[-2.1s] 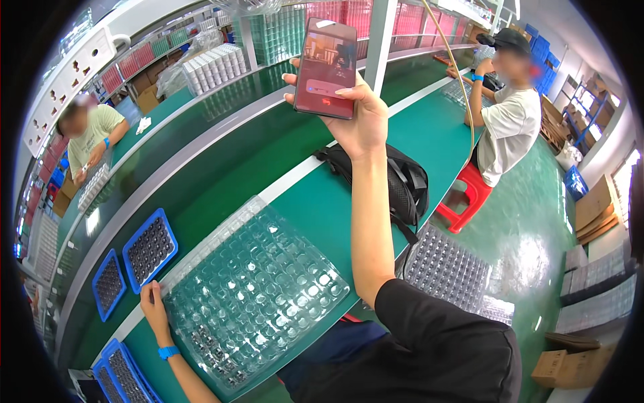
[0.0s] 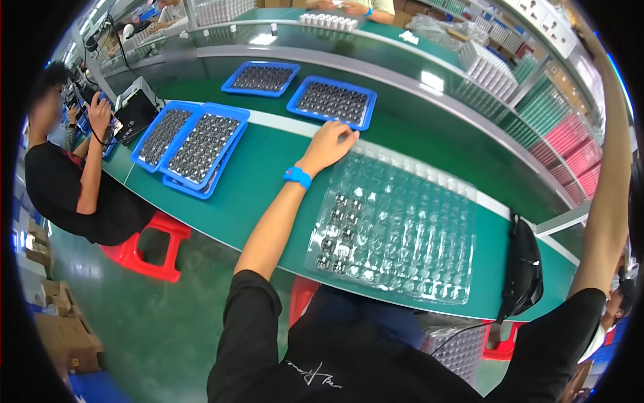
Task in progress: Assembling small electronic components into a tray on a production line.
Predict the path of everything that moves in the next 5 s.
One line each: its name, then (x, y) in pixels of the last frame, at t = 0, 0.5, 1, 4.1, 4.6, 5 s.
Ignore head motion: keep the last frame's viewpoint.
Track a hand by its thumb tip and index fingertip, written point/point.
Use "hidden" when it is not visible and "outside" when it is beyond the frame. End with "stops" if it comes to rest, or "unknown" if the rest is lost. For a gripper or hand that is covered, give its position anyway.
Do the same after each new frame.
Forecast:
left hand: (336, 143)/(327, 147) (358, 138)/(350, 142) (343, 139)/(334, 142) unknown

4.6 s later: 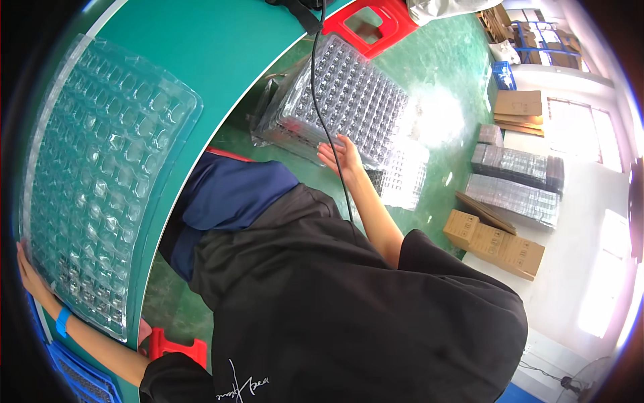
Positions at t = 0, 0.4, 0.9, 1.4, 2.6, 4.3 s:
nearly empty clear plastic tray: (101, 179) (101, 179) (101, 179) (101, 179) (101, 179) (117, 89)
clear tray full of components: (345, 99) (334, 98) (350, 100) (359, 99) (409, 90) (146, 273)
right hand: (337, 133)/(326, 145) (333, 133)/(328, 141) (346, 131)/(351, 126) (358, 127)/(371, 116) (498, 132)/(474, 92) outside

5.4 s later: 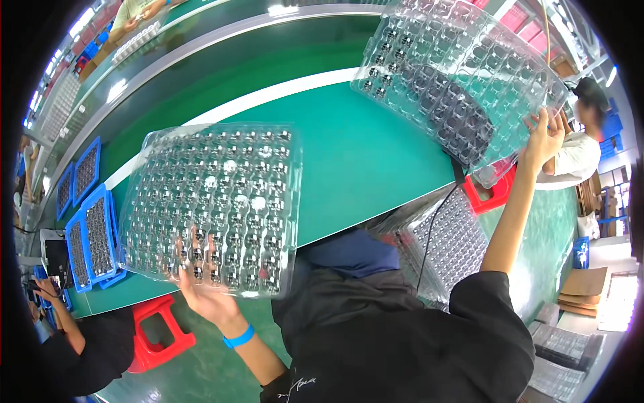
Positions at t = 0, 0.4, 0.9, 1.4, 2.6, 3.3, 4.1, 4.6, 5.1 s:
nearly empty clear plastic tray: (458, 81) (462, 89) (450, 83) (441, 90) hidden hidden hidden hidden hidden
clear tray full of components: (213, 207) (214, 197) (212, 195) (212, 195) (212, 195) (212, 195) (212, 195) (227, 202) (222, 196)
left hand: (178, 271)/(177, 244) (185, 274)/(205, 284) (327, 50)/(315, 49) (339, 66)/(332, 62) unknown
right hand: (540, 108)/(552, 110) (549, 129)/(565, 132) (530, 145)/(547, 140) (512, 171)/(522, 152) unknown

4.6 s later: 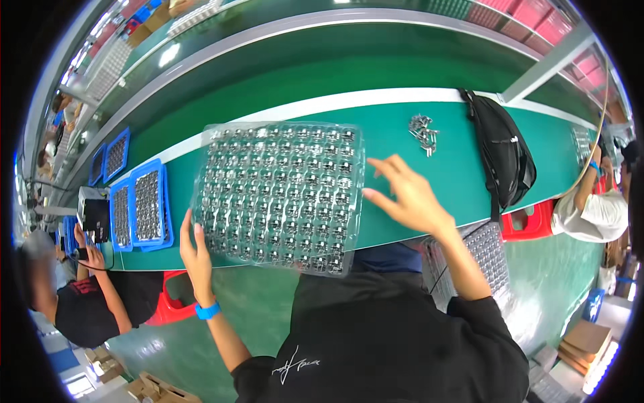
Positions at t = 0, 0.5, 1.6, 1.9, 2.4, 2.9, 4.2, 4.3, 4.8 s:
left hand: (193, 226)/(186, 211) (171, 230)/(167, 215) unknown
right hand: (367, 190)/(369, 159) (366, 151)/(368, 127) (421, 146)/(428, 134) (424, 142)/(430, 131) (425, 147)/(432, 136) (412, 139)/(426, 119) (398, 99)/(403, 96) (396, 105)/(401, 99) (400, 100)/(402, 98)

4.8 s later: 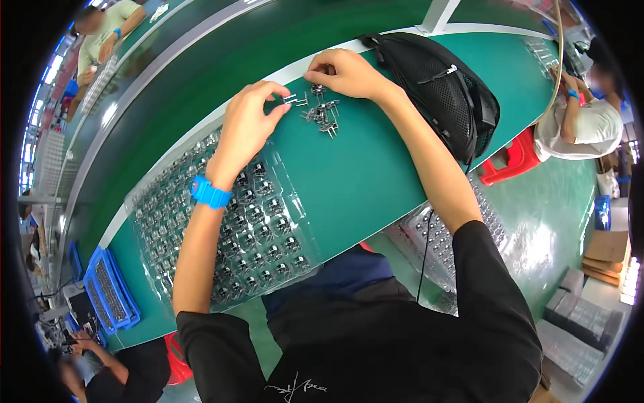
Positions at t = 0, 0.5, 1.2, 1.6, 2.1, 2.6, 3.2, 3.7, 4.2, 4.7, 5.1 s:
small electronic component: (288, 99) (283, 86) (288, 84) stops
small electronic component: (317, 89) (308, 78) stops
small electronic component: hidden (320, 93) (320, 93) (320, 93) (328, 76) (322, 76) stops
small electronic component: (303, 101) (303, 101) (303, 101) (303, 101) (283, 98) hidden hidden hidden hidden hidden hidden
small electronic component: hidden hidden hidden hidden hidden hidden (335, 96) (333, 94) (303, 91) (295, 96) (296, 99)
small electronic component: hidden hidden hidden hidden hidden hidden (312, 114) (298, 121) (287, 110) (276, 100) (277, 108)
left hand: (285, 105)/(284, 93) (295, 87)/(289, 83) (298, 83)/(293, 78) (294, 97)/(294, 82) (280, 94)/(277, 90) (280, 90)/(275, 86) (303, 117)/(296, 112) (287, 119)/(282, 112) (285, 116)/(275, 113) (278, 108)/(269, 106) (292, 109)/(280, 103)
right hand: (308, 78)/(311, 74) (308, 82)/(321, 77) (311, 79)/(314, 72) (324, 77)/(322, 72) (331, 71)/(331, 69) (331, 62)/(331, 57) (338, 95)/(350, 92) (338, 93)/(343, 86) (315, 88)/(311, 83) (305, 95)/(304, 88) (318, 92)/(315, 81)

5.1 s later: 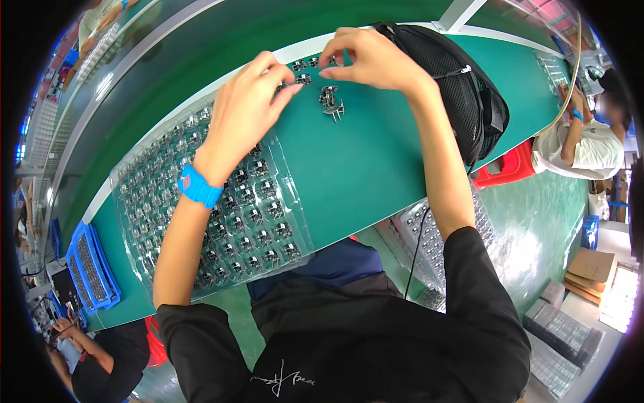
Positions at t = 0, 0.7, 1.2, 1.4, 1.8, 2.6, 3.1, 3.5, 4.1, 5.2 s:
small electronic component: (328, 92) (332, 82) (334, 71) (333, 71) (334, 71) (334, 71) (334, 71) (334, 71) hidden hidden
small electronic component: (326, 101) (325, 100) (317, 75) (317, 74) (317, 74) (317, 75) (317, 75) (317, 75) hidden hidden
small electronic component: hidden (337, 110) (337, 110) (337, 110) (337, 110) (358, 93) (359, 70) (349, 68) hidden hidden
small electronic component: hidden (328, 112) (328, 112) (328, 112) (328, 112) (320, 101) (289, 95) (266, 88) (265, 85) hidden
left hand: (297, 89)/(285, 82) (327, 105)/(319, 99) (317, 79)/(311, 75) (316, 75)/(312, 72) (331, 95)/(320, 84) (319, 91)/(306, 87) (289, 84)/(279, 83) (262, 78)/(256, 76) (261, 72)/(256, 70) (242, 74)/(232, 77)
right hand: (326, 75)/(324, 64) (334, 76)/(342, 70) (340, 71)/(341, 66) (342, 70)/(341, 65) (337, 72)/(344, 64) (361, 85)/(368, 79) (360, 69)/(365, 65) (357, 66)/(353, 62) (312, 82)/(311, 76) (282, 80)/(281, 69)

